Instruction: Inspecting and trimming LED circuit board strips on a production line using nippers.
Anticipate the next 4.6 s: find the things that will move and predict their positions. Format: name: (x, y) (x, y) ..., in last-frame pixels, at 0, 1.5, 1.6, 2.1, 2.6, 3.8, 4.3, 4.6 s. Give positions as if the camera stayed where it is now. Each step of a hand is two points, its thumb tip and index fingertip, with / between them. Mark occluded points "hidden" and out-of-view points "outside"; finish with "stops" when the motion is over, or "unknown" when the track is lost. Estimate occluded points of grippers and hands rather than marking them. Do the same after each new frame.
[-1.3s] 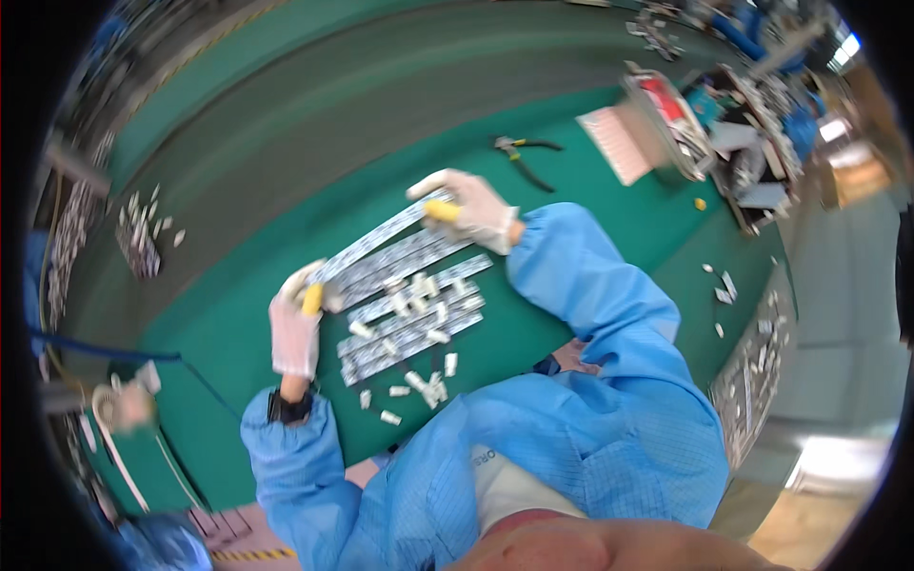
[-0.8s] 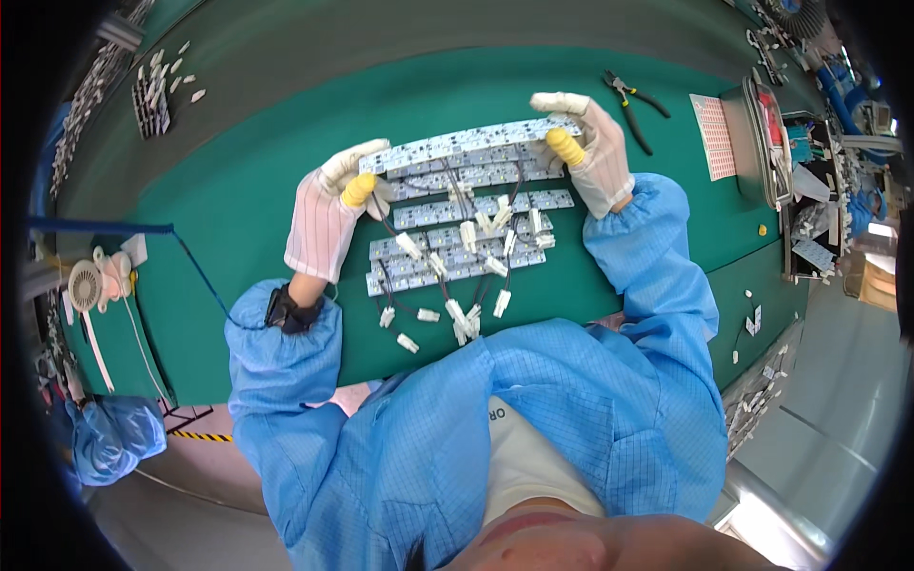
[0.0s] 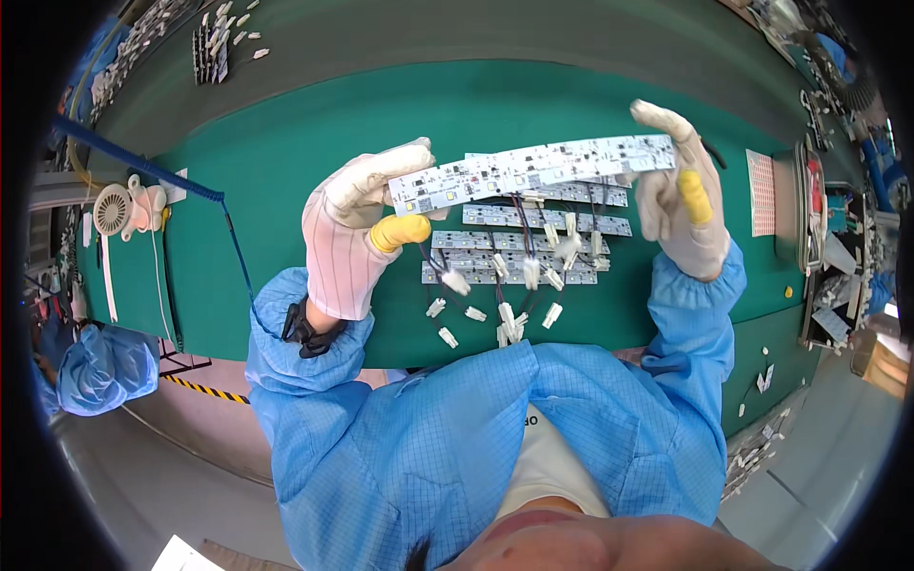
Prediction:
LED circuit board strip with wires: (531, 166) (532, 185) (535, 186) (539, 180) (532, 172) (513, 178) (514, 170) (519, 152)
left hand: (432, 235)/(423, 153) (395, 222)/(399, 157) (394, 228)/(402, 160) (378, 179)/(367, 124) (368, 157)/(368, 120) (411, 218)/(392, 140) (375, 147)/(376, 120) (386, 199)/(393, 140)
right hand: (691, 167)/(643, 120) (701, 179)/(649, 147) (708, 194)/(649, 145) (723, 252)/(664, 164) (732, 249)/(653, 144) (680, 191)/(641, 145) (672, 214)/(629, 141) (660, 142)/(621, 110)

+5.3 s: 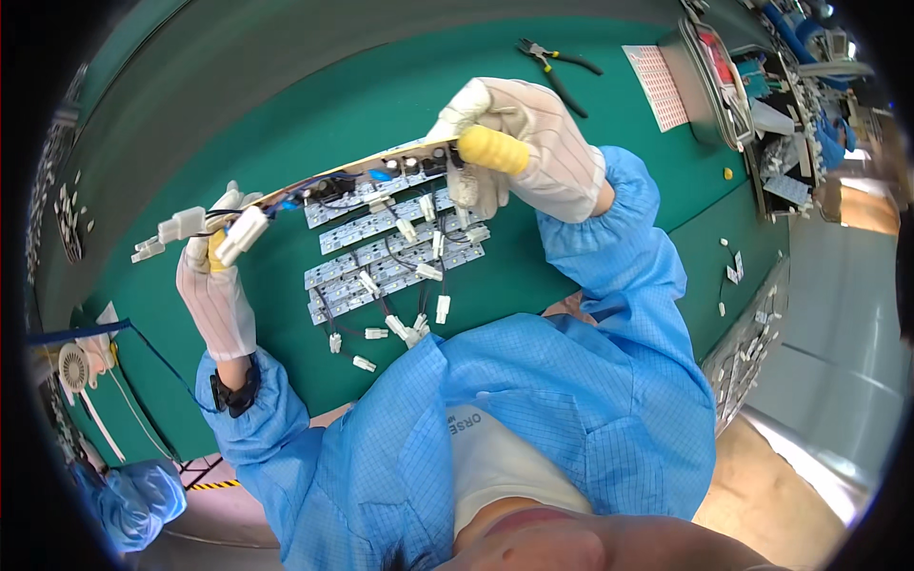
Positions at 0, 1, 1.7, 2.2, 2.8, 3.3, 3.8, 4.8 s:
LED circuit board strip with wires: (336, 177) (328, 177) (334, 179) (320, 171) (197, 237) stops
LED circuit board strip with wires: (368, 167) (368, 167) (368, 167) (368, 167) (375, 167) (344, 187) (330, 193) (331, 198)
left hand: (221, 222)/(232, 200) (200, 270)/(237, 218) (197, 265)/(232, 206) (196, 240)/(233, 193) (188, 224)/(180, 184) (275, 285)/(251, 215) (261, 293)/(245, 225) (254, 305)/(225, 227)
right hand: (458, 137)/(448, 138) (475, 84)/(464, 115) (481, 83)/(463, 120) (433, 118)/(421, 80) (463, 131)/(448, 103) (455, 110)/(446, 94) (502, 118)/(456, 83) (500, 125)/(460, 85)

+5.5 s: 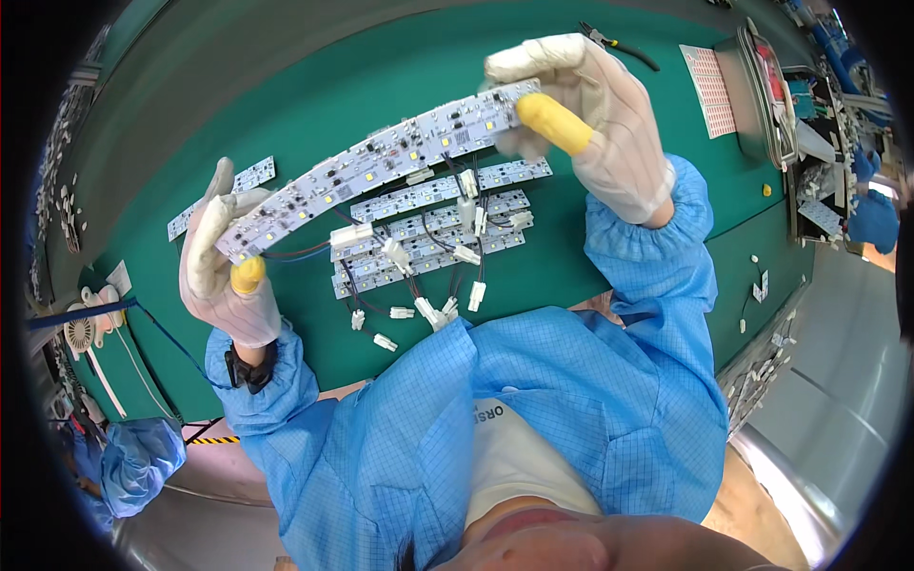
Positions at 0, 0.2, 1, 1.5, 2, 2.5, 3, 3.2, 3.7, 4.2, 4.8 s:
LED circuit board strip with wires: (371, 160) (381, 170) (404, 196) (360, 142) (365, 167) (362, 173) (360, 162) (365, 165) (365, 168) (356, 179) (365, 173)
left hand: (255, 268)/(224, 190) (326, 284)/(282, 211) (346, 270)/(350, 240) (241, 223)/(236, 175) (278, 249)/(261, 219) (269, 229)/(162, 196) (288, 251)/(243, 178) (291, 261)/(252, 190) (281, 278)/(260, 199) (296, 284)/(258, 199) (267, 281)/(260, 200)
right hand: (518, 111)/(499, 67) (470, 154)/(496, 136) (463, 147)/(496, 136) (526, 86)/(508, 14) (546, 112)/(540, 76) (541, 107)/(542, 82) (561, 76)/(523, 39) (551, 79)/(527, 40) (550, 77)/(528, 54) (585, 84)/(536, 42) (581, 80)/(527, 66)

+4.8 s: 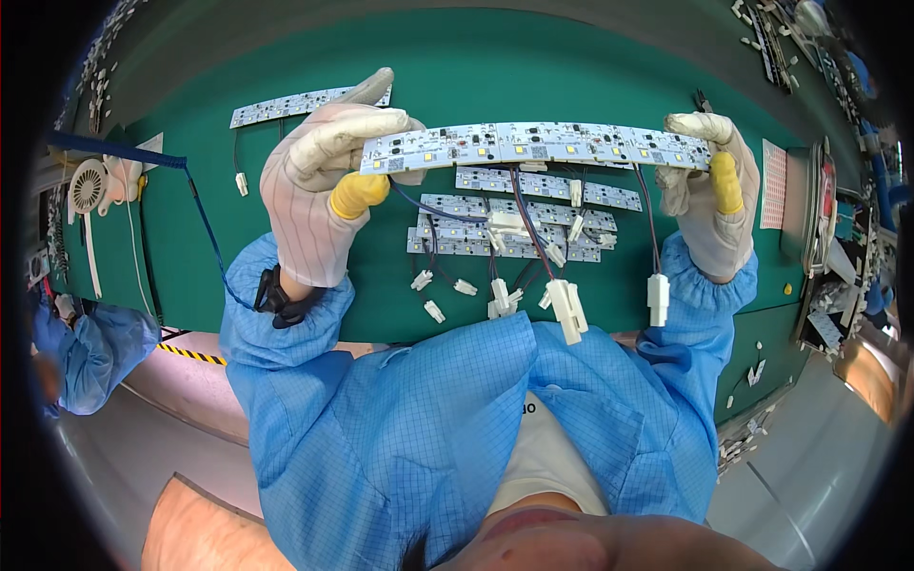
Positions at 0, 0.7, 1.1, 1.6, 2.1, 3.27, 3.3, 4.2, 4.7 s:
LED circuit board strip with wires: (537, 143) (556, 140) (542, 140) (537, 123) (532, 136) (536, 129) (536, 127) (530, 132) (535, 121)
left hand: (388, 202)/(397, 117) (367, 167)/(369, 96) (352, 156)/(345, 82) (348, 115)/(352, 69) (383, 207)/(371, 93) (379, 130)/(363, 73) (378, 134)/(363, 73) (363, 105)/(363, 69) (377, 137)/(373, 107)
right hand: (726, 154)/(674, 117) (727, 189)/(677, 122) (693, 177)/(678, 120) (722, 194)/(683, 128) (688, 144)/(665, 103) (707, 185)/(671, 117) (709, 184)/(671, 115) (703, 203)/(649, 109) (695, 136)/(654, 124)

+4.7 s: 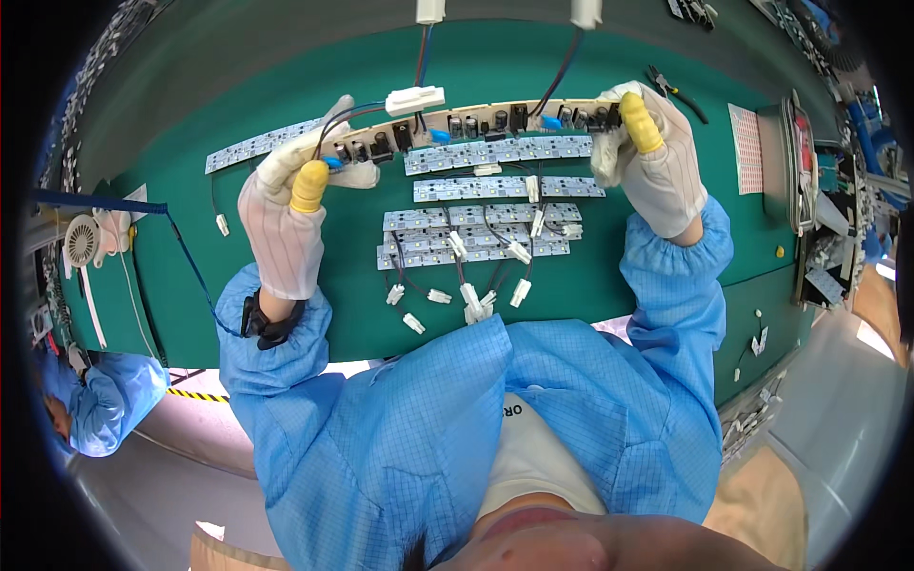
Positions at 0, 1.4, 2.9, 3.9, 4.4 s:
LED circuit board strip with wires: (464, 124) (457, 124) (275, 117) stops
LED circuit board strip with wires: (498, 150) (498, 150) (453, 148) (461, 144) (466, 143)
left hand: (324, 166)/(322, 138) (302, 152)/(321, 114) (375, 214)/(364, 127) (331, 206)/(320, 131) (321, 190)/(319, 126)
right hand: (632, 105)/(594, 104) (606, 93)/(583, 110) (629, 128)/(589, 89) (644, 137)/(601, 94) (640, 146)/(597, 100)

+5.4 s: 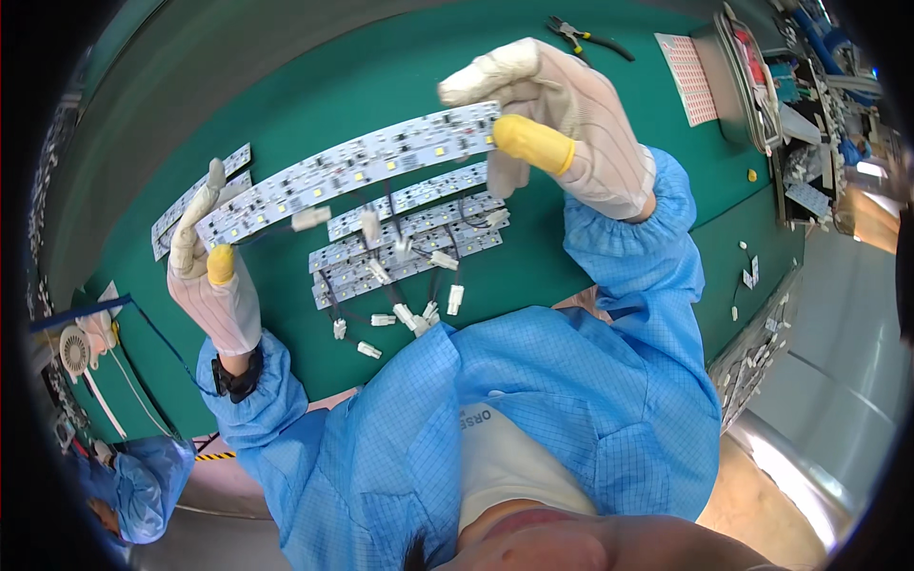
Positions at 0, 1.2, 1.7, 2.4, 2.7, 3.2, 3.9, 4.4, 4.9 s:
LED circuit board strip with wires: (343, 167) (328, 172) (338, 164) (339, 158) (339, 159) (348, 159) (324, 169) (210, 143) (181, 191)
left hand: (222, 241)/(206, 181) (230, 267)/(222, 198) (222, 214)/(219, 180) (215, 220)/(231, 187) (219, 240)/(226, 207) (198, 244)/(238, 206) (222, 204)/(217, 160) (143, 189)/(149, 171) (387, 218)/(373, 181)
right hand: (505, 129)/(468, 89) (525, 116)/(458, 81) (504, 146)/(451, 85) (500, 92)/(468, 97) (496, 88)/(472, 102) (501, 72)/(495, 107) (456, 138)/(427, 93) (464, 92)/(450, 24) outside

